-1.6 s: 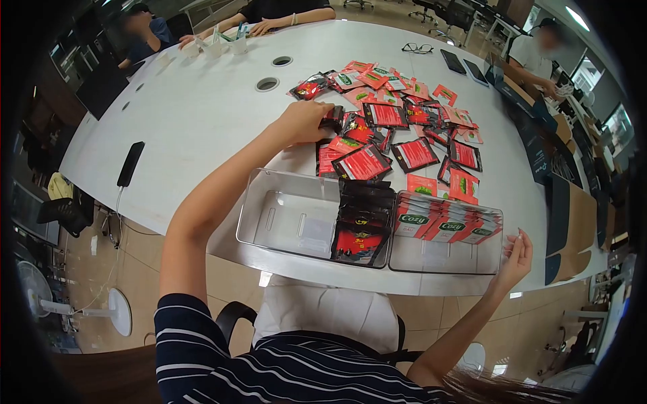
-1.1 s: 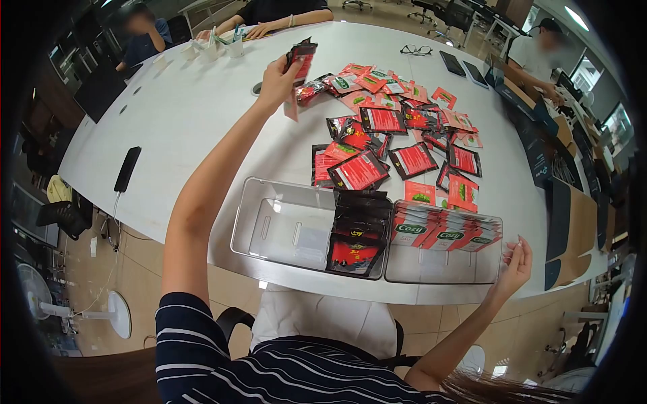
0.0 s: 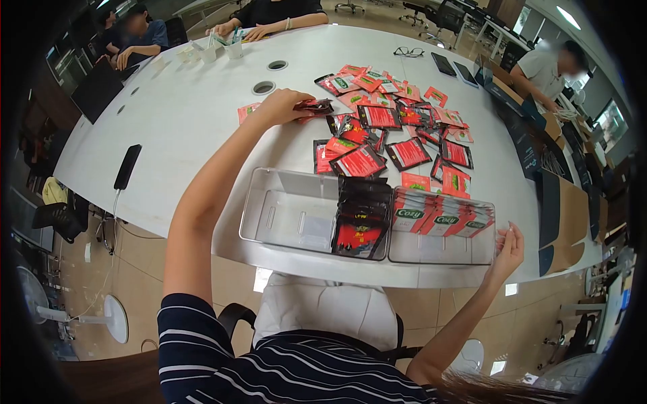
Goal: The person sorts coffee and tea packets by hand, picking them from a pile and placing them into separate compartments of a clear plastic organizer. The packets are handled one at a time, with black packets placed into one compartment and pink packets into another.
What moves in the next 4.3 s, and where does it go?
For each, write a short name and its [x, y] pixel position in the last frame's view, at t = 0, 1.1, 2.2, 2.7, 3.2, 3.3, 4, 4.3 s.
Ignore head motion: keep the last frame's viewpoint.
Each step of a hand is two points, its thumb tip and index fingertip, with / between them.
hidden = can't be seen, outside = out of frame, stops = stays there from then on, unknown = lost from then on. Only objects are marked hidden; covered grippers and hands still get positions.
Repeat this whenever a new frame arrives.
bunch of black and red coffee packets: [315, 106] [203, 190] [235, 240] [185, 192] [198, 188] [198, 188] [200, 188] [203, 188]
black and red coffee packet: hidden hidden [275, 240] [375, 196] [282, 189] [297, 188] [311, 186] [313, 188]
left hand: [309, 119]/[311, 100] [201, 191]/[195, 163] [239, 253]/[250, 240] [183, 196]/[190, 177] [194, 193]/[207, 177] stops
right hand: [510, 231]/[511, 223] [528, 269]/[526, 249] [278, 250]/[279, 215] [350, 205]/[364, 167] [294, 182]/[297, 171] [302, 179]/[303, 168] [319, 190]/[317, 170] [319, 192]/[314, 168]

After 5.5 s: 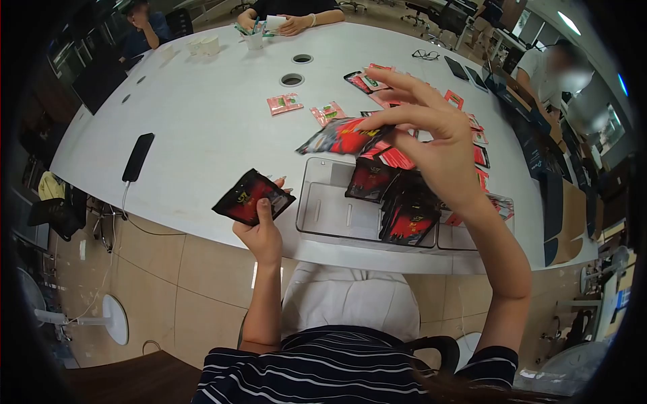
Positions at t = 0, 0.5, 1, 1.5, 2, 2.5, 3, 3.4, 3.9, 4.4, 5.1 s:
bunch of black and red coffee packets: [253, 198] [252, 194] [253, 194] [253, 193] [255, 191] [255, 190] [254, 188] [267, 189] [324, 168] [358, 208] [349, 217]
black and red coffee packet: [342, 137] [353, 208] [362, 193] [361, 197] [350, 224] [350, 224] [350, 224] [350, 224] [350, 224] [350, 224] hidden
left hand: [261, 195]/[263, 179] [259, 190]/[264, 178] [262, 188]/[266, 177] [256, 195]/[250, 176] [259, 191]/[255, 175] [259, 190]/[256, 177] [262, 190]/[251, 175] [279, 191]/[262, 178] [299, 202]/[282, 184] [280, 190]/[278, 184] [279, 191]/[279, 184]
right hand: [399, 133]/[367, 120] [370, 198]/[354, 200] [372, 196]/[360, 175] [375, 205]/[348, 142] [352, 210]/[321, 191] [353, 206]/[353, 203] [359, 201]/[361, 198] [333, 203]/[330, 186] [353, 177]/[353, 158] [376, 215]/[365, 183] [366, 222]/[360, 197]

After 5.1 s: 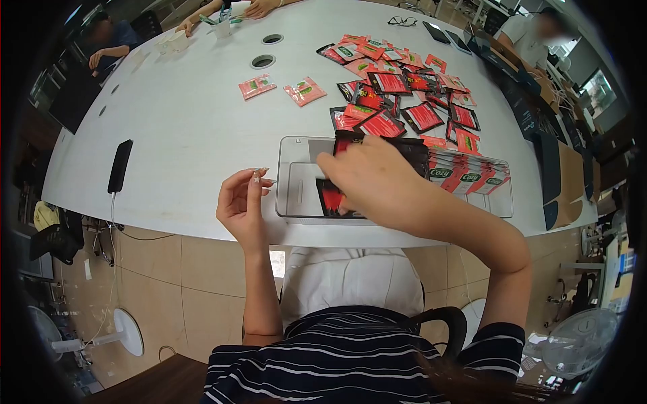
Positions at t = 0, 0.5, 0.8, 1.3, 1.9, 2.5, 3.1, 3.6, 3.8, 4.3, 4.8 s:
bunch of black and red coffee packets: [334, 195] hidden hidden hidden [344, 172] [356, 163] stops
pink Cozy tea packet: [257, 86] [257, 86] [257, 86] [257, 86] [257, 86] [257, 86] [257, 86] [257, 86] [257, 86] [301, 78] [244, 77]
pink Cozy tea packet: [304, 91] [304, 91] [304, 91] [304, 91] [304, 91] [304, 91] [304, 91] [304, 91] [304, 91] [315, 76] [269, 77]
pink tea packet with green leaf print: [467, 141] [467, 141] [467, 141] [467, 141] [467, 141] [467, 141] [474, 143] [481, 134] [485, 131] [490, 137] [488, 144]
left hand: [253, 177]/[253, 170] [254, 176]/[253, 170] [253, 176]/[253, 170] [254, 176]/[253, 169] [254, 177]/[251, 169] [254, 173]/[252, 165] [271, 161]/[267, 149] [276, 139]/[272, 125] [281, 108]/[273, 85] [313, 96]/[321, 79] [244, 79]/[230, 49]
right hand: [349, 199]/[339, 173] [345, 161]/[334, 146] [348, 177]/[322, 163] [347, 159]/[321, 138] [358, 163]/[335, 128] [503, 134]/[506, 120] [477, 155]/[475, 131] [482, 140]/[485, 124] [494, 130]/[494, 116] [495, 126]/[501, 109] [472, 105]/[474, 97]

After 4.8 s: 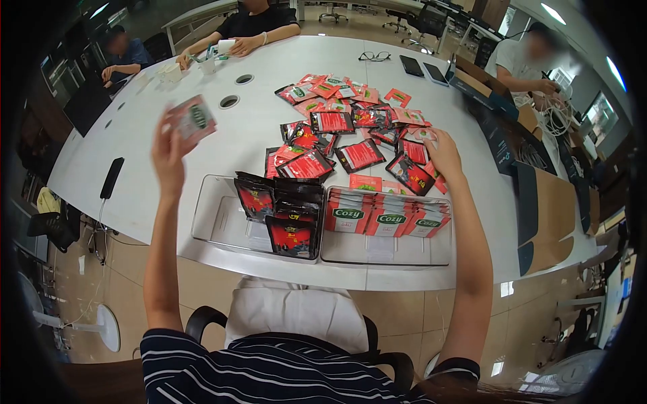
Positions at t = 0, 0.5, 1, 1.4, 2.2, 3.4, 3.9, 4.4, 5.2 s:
pink Cozy tea packet: [192, 121] [270, 256] [318, 255] [309, 254] [297, 252] [316, 260] [318, 261] [332, 268] [350, 267]
pink Cozy tea packet: [197, 125] [275, 257] [323, 253] [316, 254] [302, 250] [393, 229] [390, 221] stops
pale pink Cozy tea packet: [420, 134] [418, 135] [418, 133] [443, 132] [344, 214] stops
left hand: [175, 129]/[167, 105] [271, 271]/[278, 256] [311, 261]/[320, 256] [307, 263]/[307, 251] [297, 258]/[295, 254] [308, 265]/[307, 249] [313, 262]/[288, 257] [320, 269]/[312, 259] [320, 267]/[317, 260]
right hand: [424, 139]/[430, 130] [423, 145]/[428, 141] [425, 141]/[425, 133] [450, 139]/[449, 139] [349, 229]/[334, 182] [413, 231]/[419, 219] [396, 231]/[400, 202] [393, 232]/[399, 198] [371, 264]/[357, 248]

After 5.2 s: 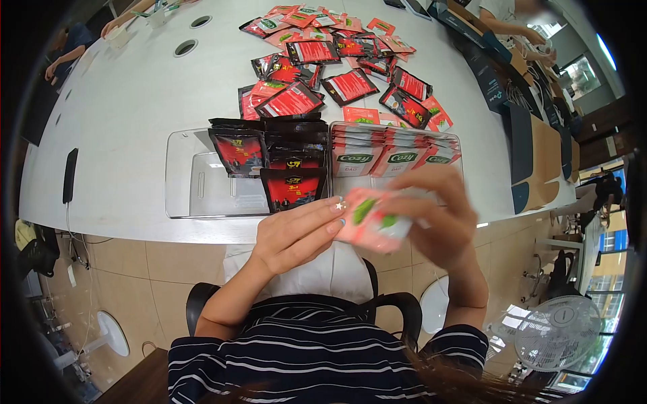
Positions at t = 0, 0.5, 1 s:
pink Cozy tea packet: [375, 220] [437, 161] [436, 161]
right hand: [401, 214]/[391, 199] [448, 175]/[453, 147] [433, 175]/[443, 124]

